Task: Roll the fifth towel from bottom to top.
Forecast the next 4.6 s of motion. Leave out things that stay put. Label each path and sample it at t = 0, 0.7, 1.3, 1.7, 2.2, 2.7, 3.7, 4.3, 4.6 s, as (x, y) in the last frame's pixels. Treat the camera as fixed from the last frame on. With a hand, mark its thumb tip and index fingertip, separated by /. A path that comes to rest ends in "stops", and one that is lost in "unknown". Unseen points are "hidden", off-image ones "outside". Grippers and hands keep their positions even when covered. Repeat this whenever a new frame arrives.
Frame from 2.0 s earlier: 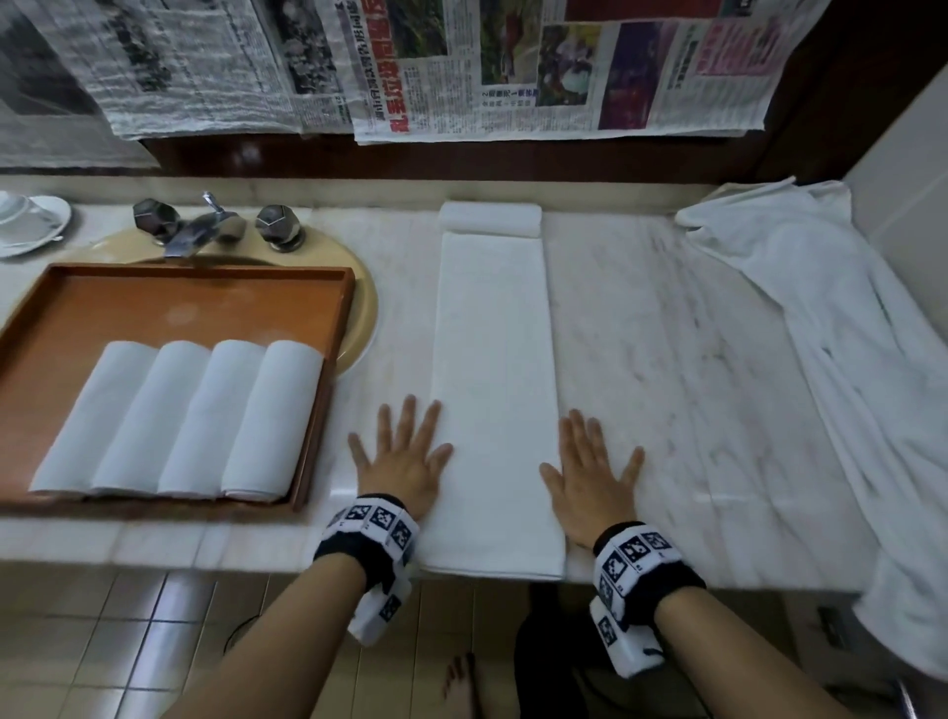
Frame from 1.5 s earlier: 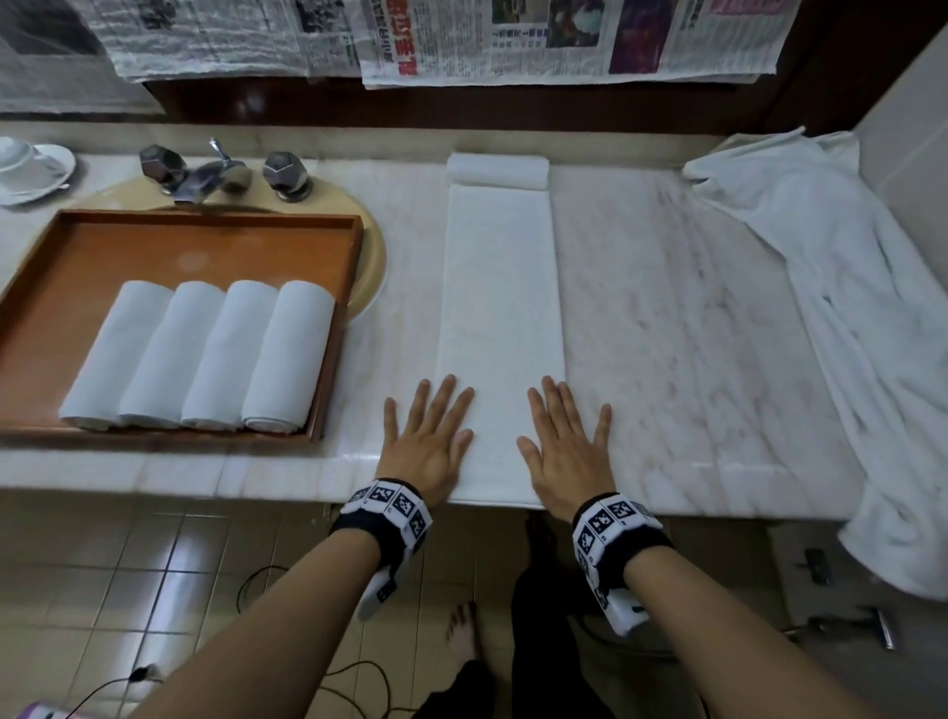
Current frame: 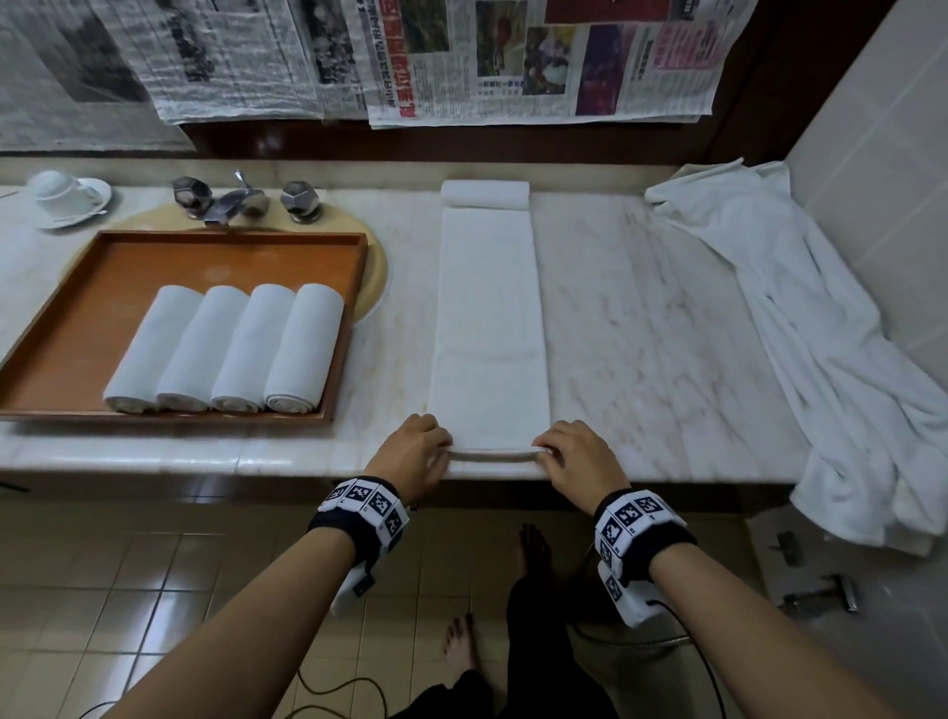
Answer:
left hand: (442, 456)/(444, 451) (438, 435)/(440, 436) (458, 444)/(452, 438) (448, 436)/(447, 432) (445, 419)/(446, 420) (461, 431)/(455, 425) (450, 414)/(460, 413) (456, 435)/(455, 428) (464, 421)/(467, 409)
right hand: (540, 451)/(536, 448) (548, 434)/(544, 438) (526, 468)/(529, 460) (534, 437)/(526, 433) (549, 421)/(537, 422) (525, 468)/(522, 453) (534, 415)/(530, 418) (538, 441)/(518, 423) (540, 421)/(519, 412)

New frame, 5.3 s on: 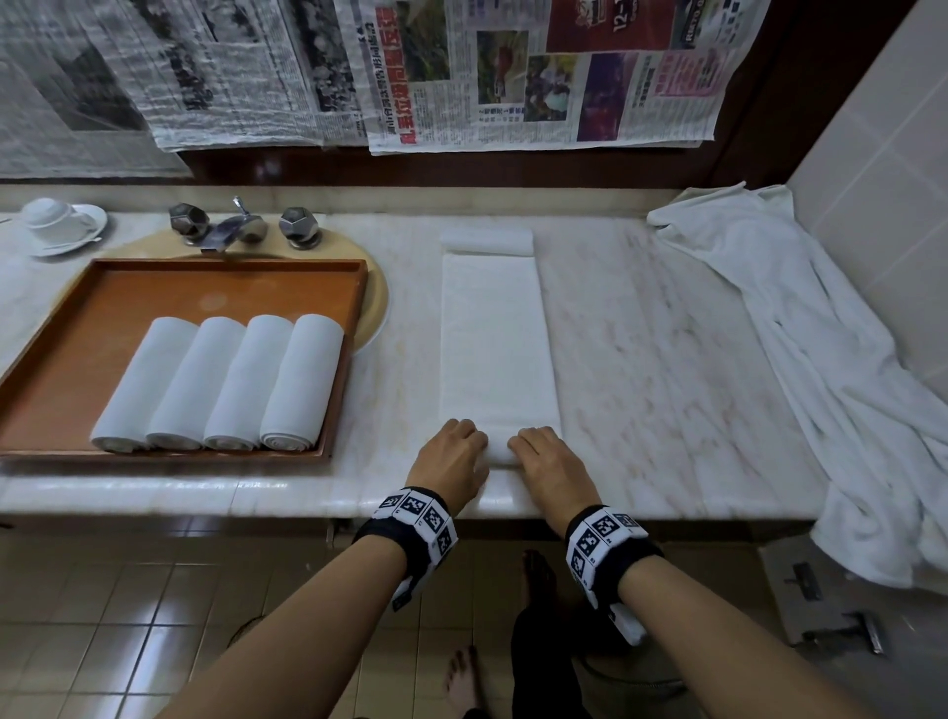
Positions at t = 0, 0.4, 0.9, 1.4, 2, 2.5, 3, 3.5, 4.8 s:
white towel (folded strip, then roll): (496, 353) (495, 350) (498, 363) (496, 364) (497, 372) (496, 369) (495, 381) stops
left hand: (479, 465)/(478, 452) (445, 484)/(469, 461) (472, 448)/(483, 440) (480, 493)/(491, 466) (480, 494)/(495, 465) (475, 458)/(495, 434) (477, 504)/(491, 464) (486, 498)/(498, 459) (480, 479)/(499, 441)
right hand: (527, 493)/(513, 466) (542, 459)/(512, 438) (540, 501)/(513, 458) (532, 470)/(501, 439) (531, 467)/(505, 441) (524, 484)/(513, 441) (529, 497)/(515, 451) (530, 488)/(514, 450) (533, 470)/(513, 441)

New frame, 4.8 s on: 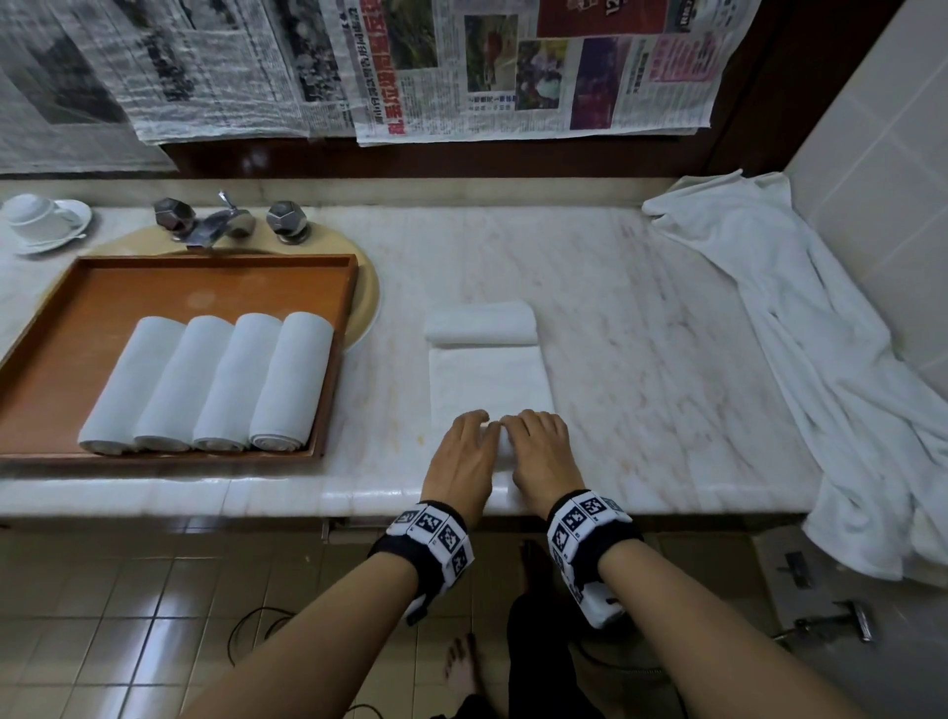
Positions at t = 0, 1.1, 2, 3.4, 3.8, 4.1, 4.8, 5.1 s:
white towel (folded strip, then roll): (487, 385) (486, 396) (492, 390) (491, 386) (493, 380) (490, 374) (487, 360) (487, 381)
left hand: (473, 476)/(491, 438) (465, 452)/(488, 425) (477, 444)/(487, 408) (479, 456)/(491, 429) (474, 433)/(489, 406) (470, 430)/(488, 405) (466, 421)/(476, 369) (470, 448)/(476, 402)
right hand: (526, 467)/(506, 438) (529, 452)/(508, 427) (526, 403)/(525, 371) (508, 462)/(510, 425) (521, 430)/(507, 412) (515, 421)/(506, 393) (505, 410)/(497, 378) (495, 422)/(491, 382)

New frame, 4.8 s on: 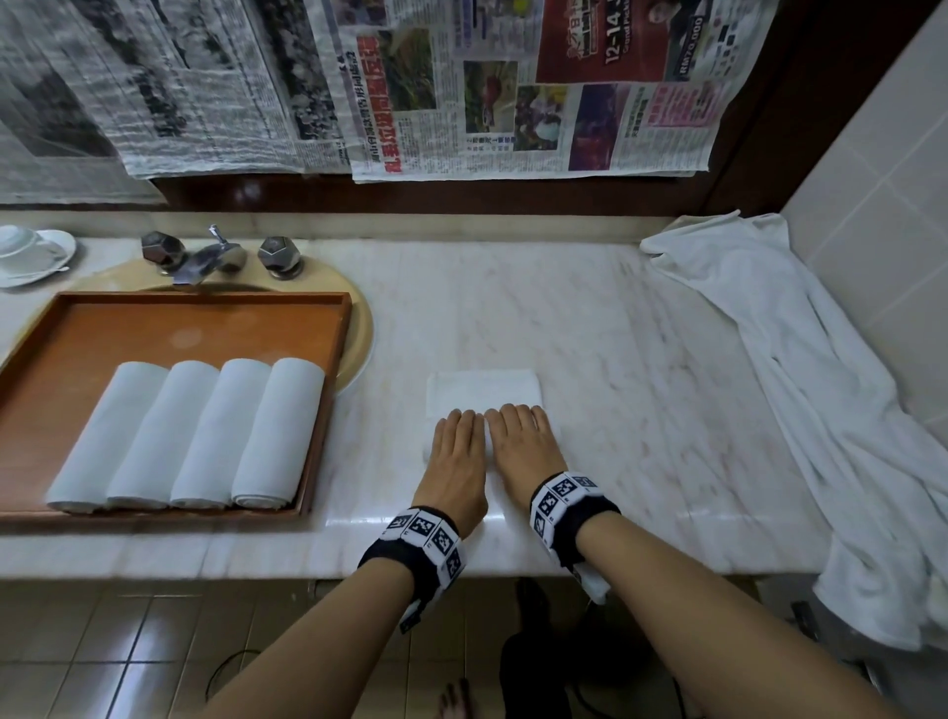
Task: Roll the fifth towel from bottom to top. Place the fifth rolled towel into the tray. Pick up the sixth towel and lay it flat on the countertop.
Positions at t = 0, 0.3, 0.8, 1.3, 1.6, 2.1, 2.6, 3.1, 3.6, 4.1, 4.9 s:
white towel (folded strip, then roll): (484, 412) (483, 433) (487, 414) (490, 395) (493, 401) (187, 307) outside outside outside (88, 363) (88, 363)
left hand: (462, 474)/(473, 418) (466, 502)/(472, 452) (470, 462)/(468, 420) (490, 441)/(472, 389) (492, 451)/(477, 394) (279, 381)/(247, 326) (84, 399)/(61, 417) (90, 403)/(64, 419) (86, 406)/(63, 433) (165, 311)/(176, 336) (914, 453)/(921, 442)
right hand: (502, 461)/(494, 426) (492, 474)/(488, 431) (508, 490)/(493, 426) (493, 449)/(489, 389) (494, 453)/(494, 399) (272, 373)/(286, 289) (254, 419)/(311, 366) (256, 419)/(316, 373) (256, 417)/(317, 373) (293, 342)/(340, 319) outside

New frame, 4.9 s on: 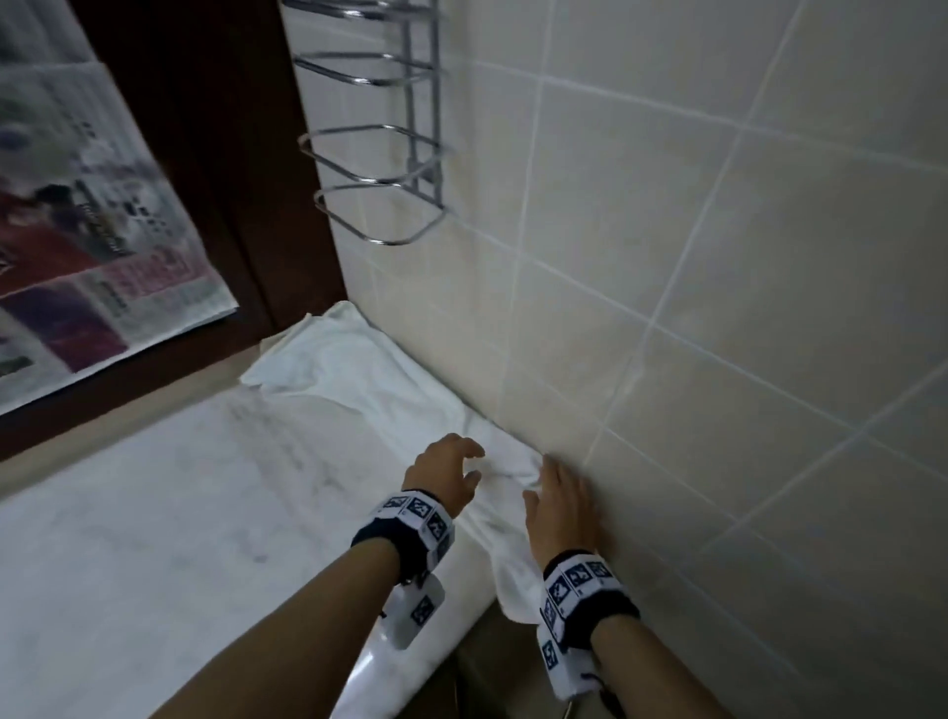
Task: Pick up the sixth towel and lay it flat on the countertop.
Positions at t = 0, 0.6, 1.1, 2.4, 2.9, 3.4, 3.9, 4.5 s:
white hand towel (unrolled): (496, 474) (463, 435) outside hidden hidden outside outside (155, 673)
left hand: (479, 469)/(483, 453) (425, 387)/(432, 383) outside unknown
right hand: (529, 489)/(543, 460) (467, 426)/(481, 410) outside unknown

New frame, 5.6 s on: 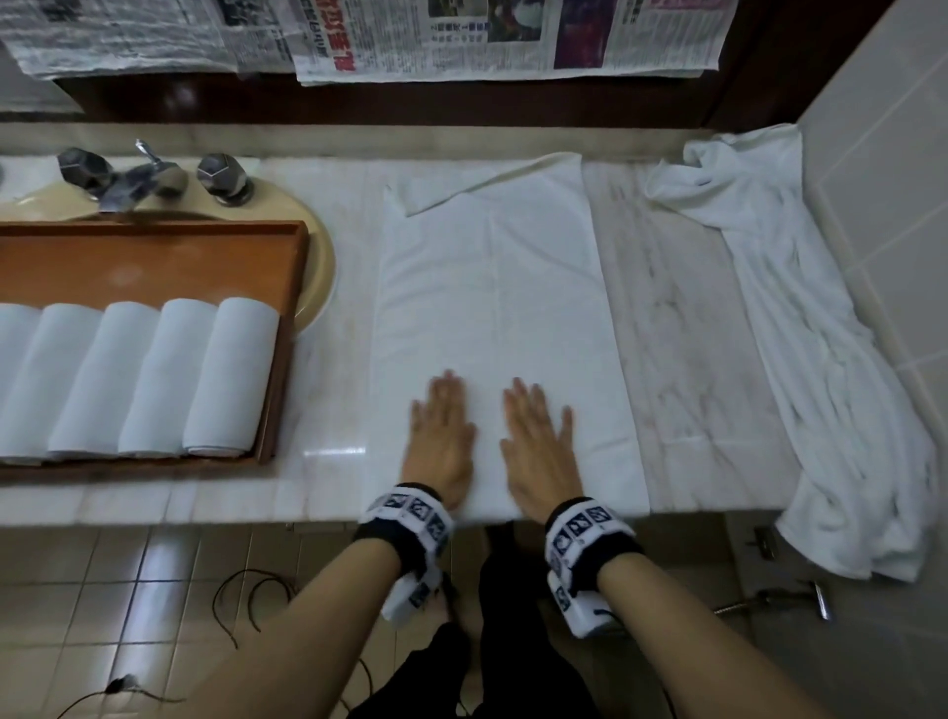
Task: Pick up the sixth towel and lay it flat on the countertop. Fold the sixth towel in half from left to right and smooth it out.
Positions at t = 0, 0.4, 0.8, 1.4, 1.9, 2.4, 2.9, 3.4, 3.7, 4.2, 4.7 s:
left hand: (465, 423)/(449, 380) (416, 433)/(399, 393) (468, 368)/(451, 333) (445, 284)/(419, 262) (499, 283)/(488, 272) (510, 268)/(505, 248) (497, 233)/(487, 226) (496, 199)/(495, 184) (441, 204)/(436, 184) (476, 236)/(463, 208) (500, 310)/(488, 287)
right hand: (509, 437)/(515, 394) (567, 437)/(592, 400) (528, 371)/(535, 334) (547, 293)/(568, 258) (529, 307)/(534, 274) (527, 267)/(533, 233) (533, 238)/(538, 207) (498, 212)/(497, 186) (524, 210)/(533, 182) (498, 251)/(503, 219) (512, 323)/(520, 291)

